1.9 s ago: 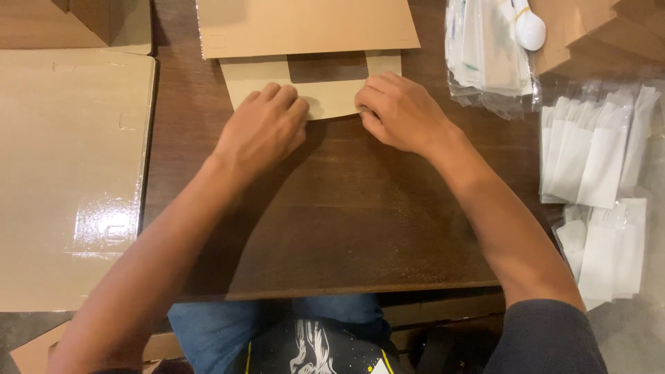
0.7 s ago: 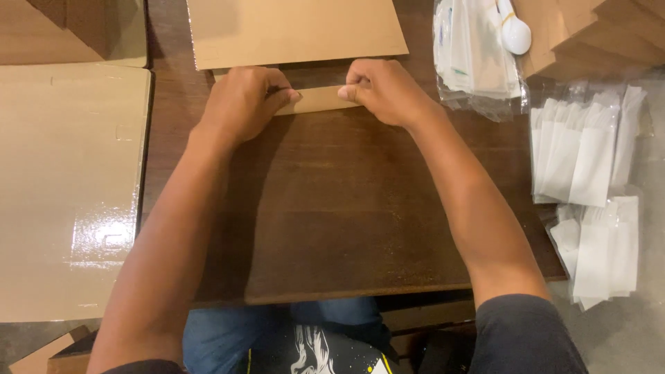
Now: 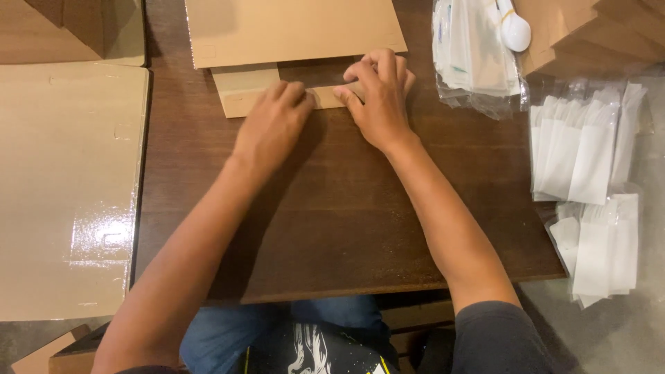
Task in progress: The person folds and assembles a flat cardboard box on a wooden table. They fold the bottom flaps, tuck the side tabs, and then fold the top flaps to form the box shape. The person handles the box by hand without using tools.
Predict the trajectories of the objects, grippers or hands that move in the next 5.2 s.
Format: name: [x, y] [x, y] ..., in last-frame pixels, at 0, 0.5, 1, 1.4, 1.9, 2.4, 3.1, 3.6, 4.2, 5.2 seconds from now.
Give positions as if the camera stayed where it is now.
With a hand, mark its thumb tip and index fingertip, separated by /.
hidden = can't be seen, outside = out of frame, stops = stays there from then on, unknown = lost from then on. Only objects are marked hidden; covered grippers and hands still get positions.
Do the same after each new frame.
left hand: [298, 115]/[311, 97] [332, 138]/[331, 98] [331, 137]/[330, 98] [332, 138]/[331, 99] [331, 141]/[329, 98] [369, 141]/[371, 99] [323, 148]/[328, 107] [282, 151]/[284, 111] [256, 151]/[256, 111] [242, 149]/[232, 95]
right hand: [337, 90]/[348, 82] [338, 112]/[335, 101] [339, 129]/[337, 106] [341, 128]/[338, 104] [374, 117]/[376, 102] [379, 116]/[375, 100] [370, 122]/[369, 103] [371, 121]/[370, 103] [363, 123]/[368, 103] [253, 133]/[258, 129]

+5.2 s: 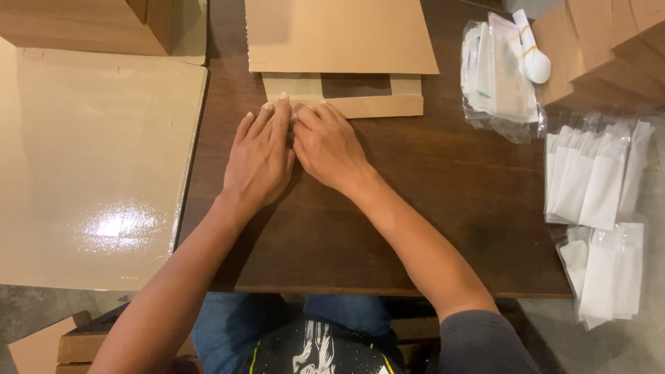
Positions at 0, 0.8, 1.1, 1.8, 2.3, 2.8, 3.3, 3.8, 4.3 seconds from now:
left hand: [284, 148]/[283, 99] [291, 143]/[295, 115] [292, 143]/[295, 114] [298, 145]/[297, 114] [340, 150]/[337, 114] [403, 148]/[406, 114] [411, 144]/[412, 115] [357, 150]/[362, 119] [291, 146]/[289, 111]
right hand: [295, 134]/[299, 131] [320, 133]/[323, 128] [344, 131]/[346, 127] [405, 125]/[405, 123] [406, 127]/[407, 115] [418, 124]/[427, 95] [414, 124]/[423, 94] [408, 128]/[408, 111] [401, 130]/[406, 111]

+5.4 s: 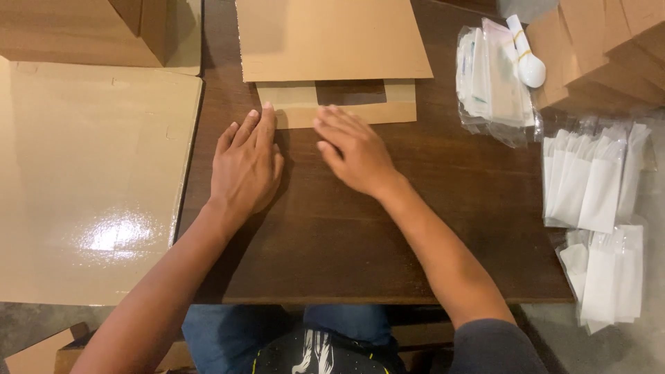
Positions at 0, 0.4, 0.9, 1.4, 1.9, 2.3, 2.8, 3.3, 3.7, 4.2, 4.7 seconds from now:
brown cardboard box blank with window: [335, 62] [338, 63] [341, 60] [347, 88] [335, 85] [334, 90] [336, 94] [342, 93] [340, 105] [333, 103] [330, 104]
left hand: [274, 149]/[267, 106] [280, 147]/[276, 108] [265, 75]/[265, 47] [274, 53]/[259, 52] outside [209, 6]/[206, 3] [257, 72]/[234, 34] [239, 140]/[274, 106] [272, 156]/[296, 132] [276, 169]/[290, 137] [275, 162]/[283, 138]
right hand: [319, 145]/[311, 125] [383, 132]/[385, 114] [380, 139]/[383, 110] [370, 168]/[378, 138] [348, 189]/[340, 155] [346, 201]/[340, 162] [344, 201]/[345, 168] [358, 184]/[367, 181] [381, 189]/[376, 190] [462, 134]/[432, 131] [410, 153]/[401, 135]

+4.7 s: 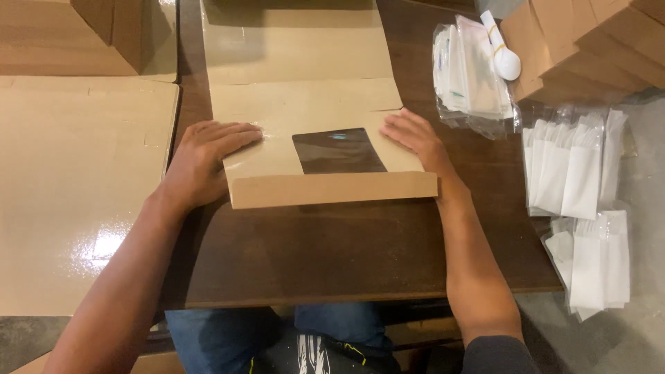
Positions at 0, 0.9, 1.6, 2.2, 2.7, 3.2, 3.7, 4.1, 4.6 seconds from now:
brown cardboard box blank with window: [308, 104] [307, 107] [307, 96] [318, 143] [317, 142] [319, 147] [323, 155] [326, 154] [328, 121]
left hand: [256, 164]/[262, 140] [249, 164]/[262, 141] [258, 150]/[250, 143] [245, 174]/[273, 161] [242, 183]/[264, 163] [246, 190]/[269, 173] [305, 167]/[327, 166] [312, 168]/[331, 164] [260, 156]/[297, 157]
right hand: [392, 149]/[381, 133] [386, 143]/[378, 131] [379, 139]/[390, 127] [391, 161]/[380, 152] [386, 174]/[368, 166] [394, 174]/[375, 162] [394, 175]/[376, 167] [396, 166]/[377, 159] [390, 151]/[402, 145]

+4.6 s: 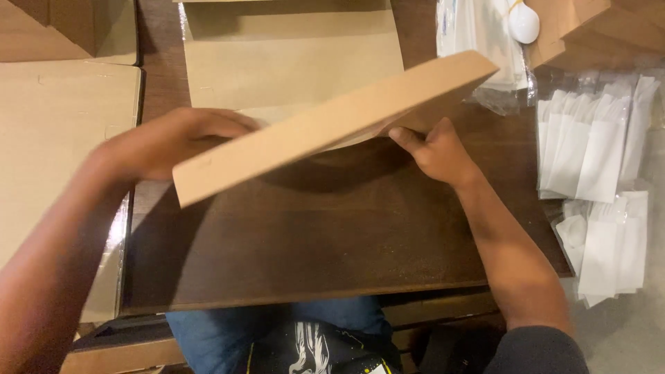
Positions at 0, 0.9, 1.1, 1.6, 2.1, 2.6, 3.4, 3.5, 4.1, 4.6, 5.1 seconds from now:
brown cardboard box blank with window: [312, 104] [313, 73] [306, 70] [300, 71] [303, 72] [302, 73] [301, 73] [301, 73] [302, 75] stops
left hand: [233, 149]/[276, 148] [245, 131]/[246, 131] [243, 133]/[241, 130] [249, 132]/[224, 123] [251, 131]/[178, 80] [292, 122]/[255, 86] [314, 123]/[263, 83] [314, 123]/[263, 83] [356, 128]/[332, 83] [387, 127]/[377, 85] [393, 168]/[376, 124]
right hand: [386, 134]/[399, 126] [389, 115]/[396, 126] [384, 111]/[388, 115] [385, 111]/[419, 67] [380, 113]/[410, 69] [377, 112]/[410, 70] [374, 115]/[388, 89] [375, 115]/[388, 89] [398, 117]/[390, 93] [390, 122]/[390, 97] [389, 120]/[387, 99]

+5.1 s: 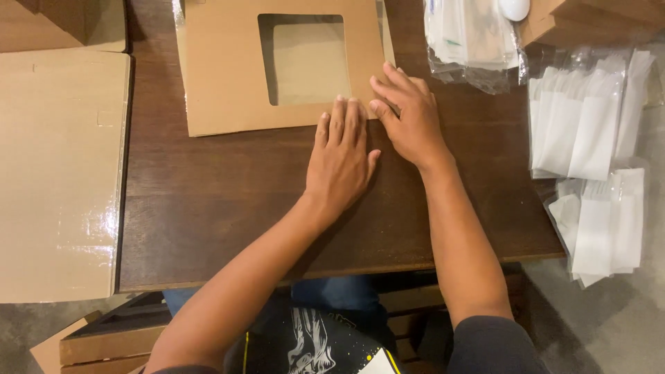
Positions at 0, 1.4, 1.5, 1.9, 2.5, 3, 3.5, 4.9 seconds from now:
left hand: [379, 150]/[361, 106] [267, 157]/[247, 137] [264, 159]/[246, 136] [249, 160]/[228, 123] [249, 159]/[228, 125] [233, 156]/[226, 125] [230, 157]/[227, 124] [318, 155]/[321, 122]
right hand: [374, 102]/[372, 81] [372, 103]/[372, 83] [372, 102]/[372, 84] [359, 125]/[358, 117] [276, 145]/[277, 142] [249, 148]/[254, 147] [288, 143]/[291, 138] [355, 136]/[352, 122]

